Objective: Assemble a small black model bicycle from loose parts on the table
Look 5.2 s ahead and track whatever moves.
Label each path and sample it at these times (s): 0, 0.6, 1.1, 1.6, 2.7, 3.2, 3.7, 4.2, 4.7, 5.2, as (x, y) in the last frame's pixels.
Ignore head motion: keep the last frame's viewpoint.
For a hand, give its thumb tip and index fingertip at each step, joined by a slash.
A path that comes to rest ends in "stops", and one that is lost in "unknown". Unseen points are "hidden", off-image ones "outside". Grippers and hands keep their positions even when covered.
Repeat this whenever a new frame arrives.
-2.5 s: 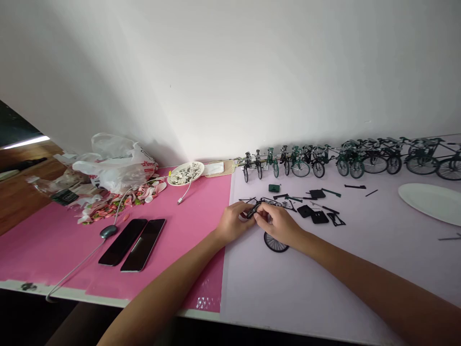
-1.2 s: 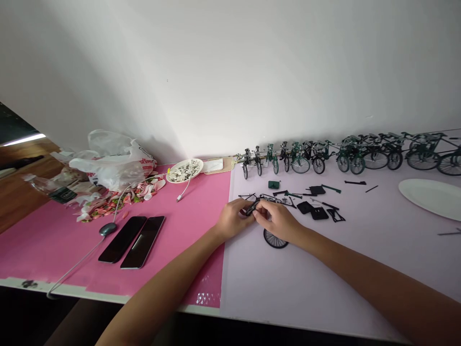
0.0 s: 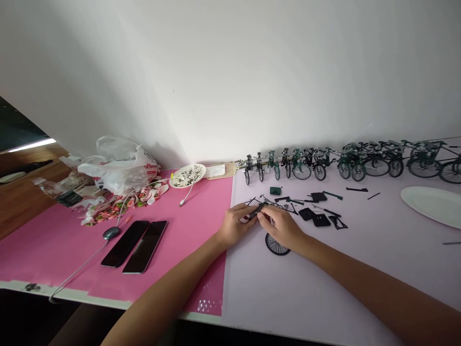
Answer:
black model bicycle frame with wheel: (256, 211) (255, 211) (251, 202) (252, 203) (250, 202) (247, 196) (249, 195) (246, 198) stops
left hand: (259, 217)/(261, 206) (258, 216)/(261, 206) (251, 206)/(252, 197) (251, 206)/(251, 200) (246, 202)/(246, 197) (242, 196)/(241, 192) (251, 202)/(248, 201) (246, 201)/(249, 204) stops
right hand: (260, 215)/(269, 224) (260, 216)/(262, 221) (267, 205)/(273, 192) (265, 203)/(265, 188) (265, 205)/(270, 189) (262, 205)/(261, 204) (263, 206)/(264, 205) (269, 201)/(267, 206) (290, 193)/(292, 196) (315, 173)/(308, 172)

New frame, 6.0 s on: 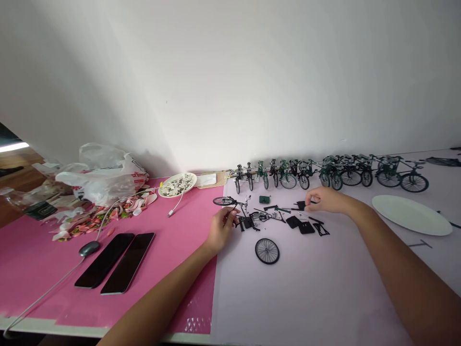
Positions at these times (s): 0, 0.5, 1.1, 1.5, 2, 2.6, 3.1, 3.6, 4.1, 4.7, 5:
small black triangular bicycle stand: (321, 229) (321, 229) (312, 221) (290, 197) (264, 214) (256, 220) stops
right hand: (304, 208)/(310, 205) (311, 225)/(313, 217) (305, 222)/(308, 220) (288, 201)/(293, 202) (260, 218)/(258, 214) (252, 225)/(252, 223) (251, 225)/(252, 224) (251, 225)/(252, 223) (252, 226)/(252, 224) (251, 230)/(252, 226) (251, 231)/(252, 227)

